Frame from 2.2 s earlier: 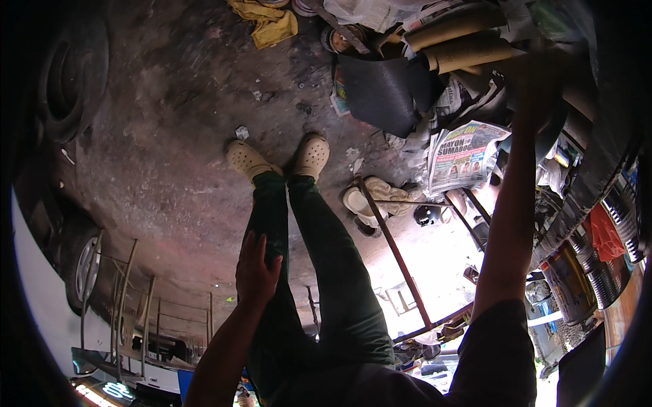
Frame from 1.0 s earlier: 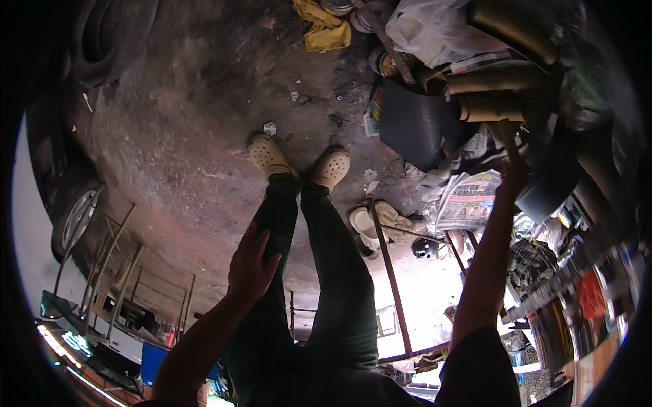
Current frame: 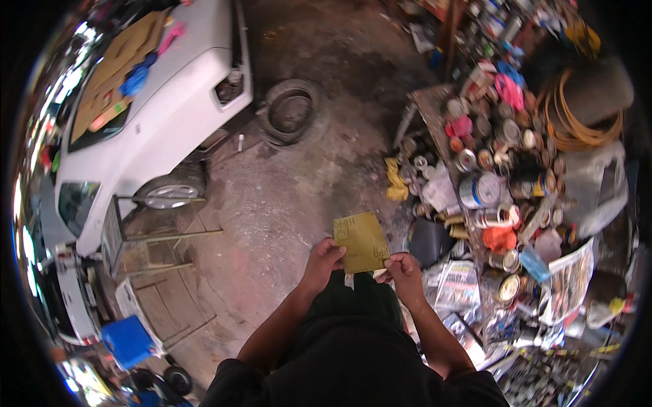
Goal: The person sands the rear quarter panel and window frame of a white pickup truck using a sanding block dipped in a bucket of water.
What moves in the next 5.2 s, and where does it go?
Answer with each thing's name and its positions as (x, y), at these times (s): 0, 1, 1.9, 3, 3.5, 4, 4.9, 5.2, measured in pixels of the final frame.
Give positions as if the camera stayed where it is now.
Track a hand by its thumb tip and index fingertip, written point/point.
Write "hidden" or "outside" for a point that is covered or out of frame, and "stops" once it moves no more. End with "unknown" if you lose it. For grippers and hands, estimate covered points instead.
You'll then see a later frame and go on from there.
sandpaper sheet, black with yellow backing: (361, 242) (200, 328) (161, 377) (146, 384) (134, 372) (122, 369) (113, 367) (112, 366)
left hand: (341, 248)/(345, 245) (197, 338)/(199, 336) (163, 379)/(165, 377) (146, 387)/(147, 384) (132, 370)/(134, 369) (120, 368)/(120, 368) (114, 370)/(113, 370) (113, 370)/(113, 369)
right hand: (388, 260)/(387, 260) (201, 321)/(202, 319) (157, 372)/(155, 372) (143, 383)/(144, 382) (129, 367)/(132, 367) (121, 367)/(123, 366) (112, 365)/(114, 364) (112, 364)/(113, 363)

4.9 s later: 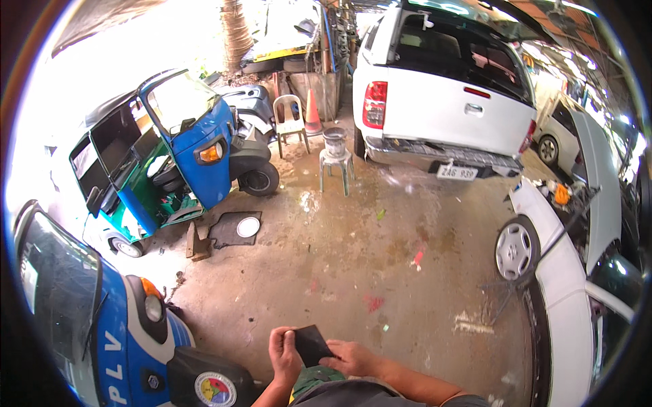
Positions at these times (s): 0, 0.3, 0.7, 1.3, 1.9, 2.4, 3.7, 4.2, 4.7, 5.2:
sandpaper sheet, black with yellow backing: (311, 345) (307, 257) (331, 198) (308, 142) (322, 122) (326, 125) (341, 152) (339, 154) (340, 150) (338, 128)
black sanding block: hidden hidden (442, 145) (442, 145) hidden hidden (434, 150) (454, 153) (453, 144) hidden
left hand: (291, 332)/(294, 331) (289, 248)/(292, 248) (317, 184)/(325, 167) (302, 144)/(300, 141) (315, 122)/(319, 121) (319, 122)/(322, 123) (338, 148)/(337, 150) (337, 150)/(334, 152) (335, 146)/(334, 148) (330, 129)/(331, 130)
right hand: (325, 357)/(324, 351) (318, 266)/(318, 267) (335, 199)/(333, 207) (323, 153)/(322, 160) (333, 143)/(333, 150) (330, 127)/(330, 129) (436, 164)/(440, 156) (451, 164)/(462, 164) (453, 155)/(459, 153) (342, 124)/(342, 127)

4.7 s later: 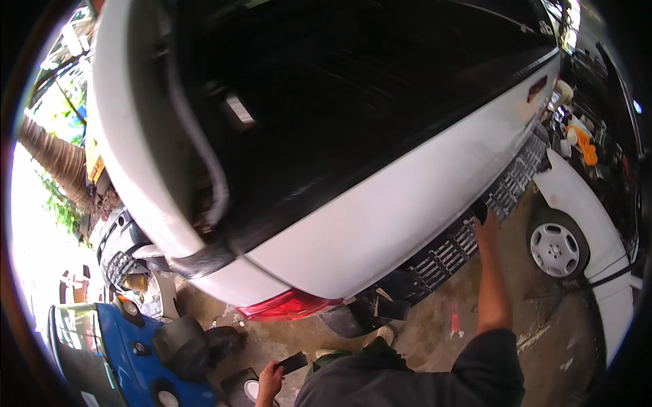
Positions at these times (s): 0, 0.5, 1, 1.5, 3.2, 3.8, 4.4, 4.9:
sandpaper sheet, black with yellow backing: (292, 363) (260, 356) (214, 359) (257, 270) (155, 113) (158, 128) (164, 161) (181, 188)
left hand: (281, 367)/(281, 364) (250, 359)/(252, 353) (210, 363)/(213, 360) (220, 368)/(221, 365) (173, 77)/(160, 53) (171, 77)/(163, 53) unknown
right hand: (477, 221)/(487, 211) (261, 356)/(263, 348) (215, 360)/(206, 350) (256, 278)/(257, 269) (175, 118)/(148, 119) (172, 137)/(155, 132) (173, 174)/(158, 157) (189, 221)/(173, 178)

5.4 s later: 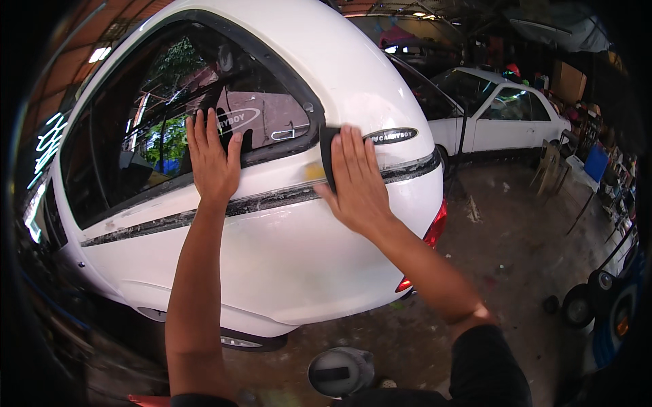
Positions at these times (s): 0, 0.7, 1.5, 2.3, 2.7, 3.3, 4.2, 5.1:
sandpaper sheet, black with yellow backing: (330, 151) (323, 105) (340, 97) (323, 137) (304, 179) (345, 176) (340, 358) (349, 383)
right hand: (317, 186)/(341, 139) (296, 137)/(335, 97) (308, 122)/(352, 95) (294, 165)/(334, 131) (289, 210)/(311, 167) (359, 206)/(348, 163) (340, 366)/(338, 354) (355, 380)/(350, 376)

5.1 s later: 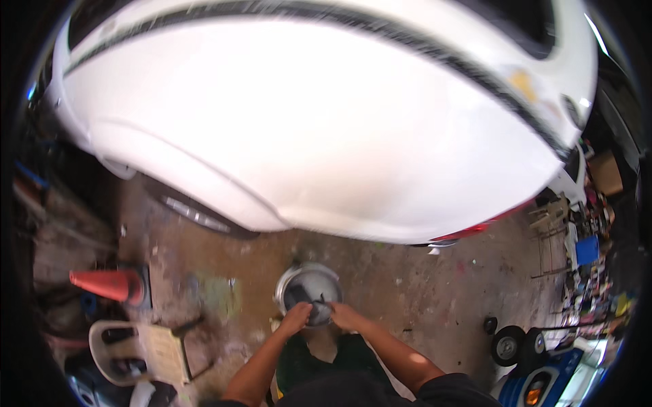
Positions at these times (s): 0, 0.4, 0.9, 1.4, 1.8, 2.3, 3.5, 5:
sandpaper sheet, black with yellow backing: (320, 311) (415, 271) (561, 149) (569, 147) (560, 142) stops
left hand: (310, 307)/(312, 309) (399, 264)/(403, 251) (530, 14)/outside (516, 11)/outside (524, 17)/outside unknown
right hand: (331, 311)/(325, 304) (437, 285)/(425, 270) (570, 159)/(569, 140) (572, 169)/(571, 132) (559, 166)/(564, 124) (562, 166)/(566, 126) (565, 155)/(568, 131) (559, 157)/(563, 128)

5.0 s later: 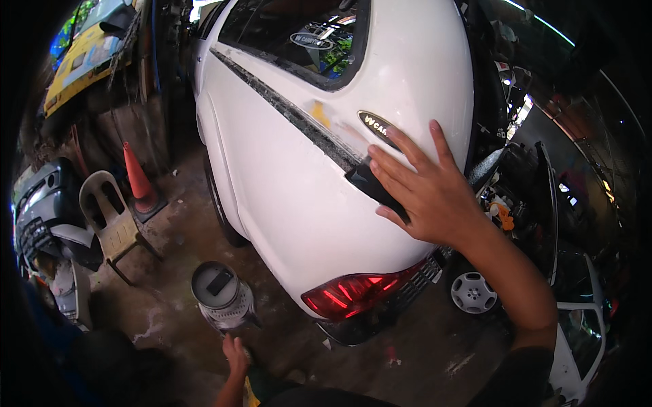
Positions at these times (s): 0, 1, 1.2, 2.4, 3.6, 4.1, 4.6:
sandpaper sheet, black with yellow backing: (371, 185) (301, 357) (266, 353) (320, 239) (400, 176) (396, 169) (345, 125)
left hand: (238, 340)/(228, 333) (286, 359)/(291, 352) (251, 350)/(256, 345) (178, 298)/(176, 296) (192, 302)/(176, 287) (185, 300)/(169, 286) (186, 304)/(172, 288)
right hand: (382, 209)/(381, 167) (302, 367)/(293, 346) (271, 361)/(259, 344) (304, 237)/(324, 229) (392, 186)/(419, 171) (382, 175)/(405, 156) (339, 134)/(355, 116)

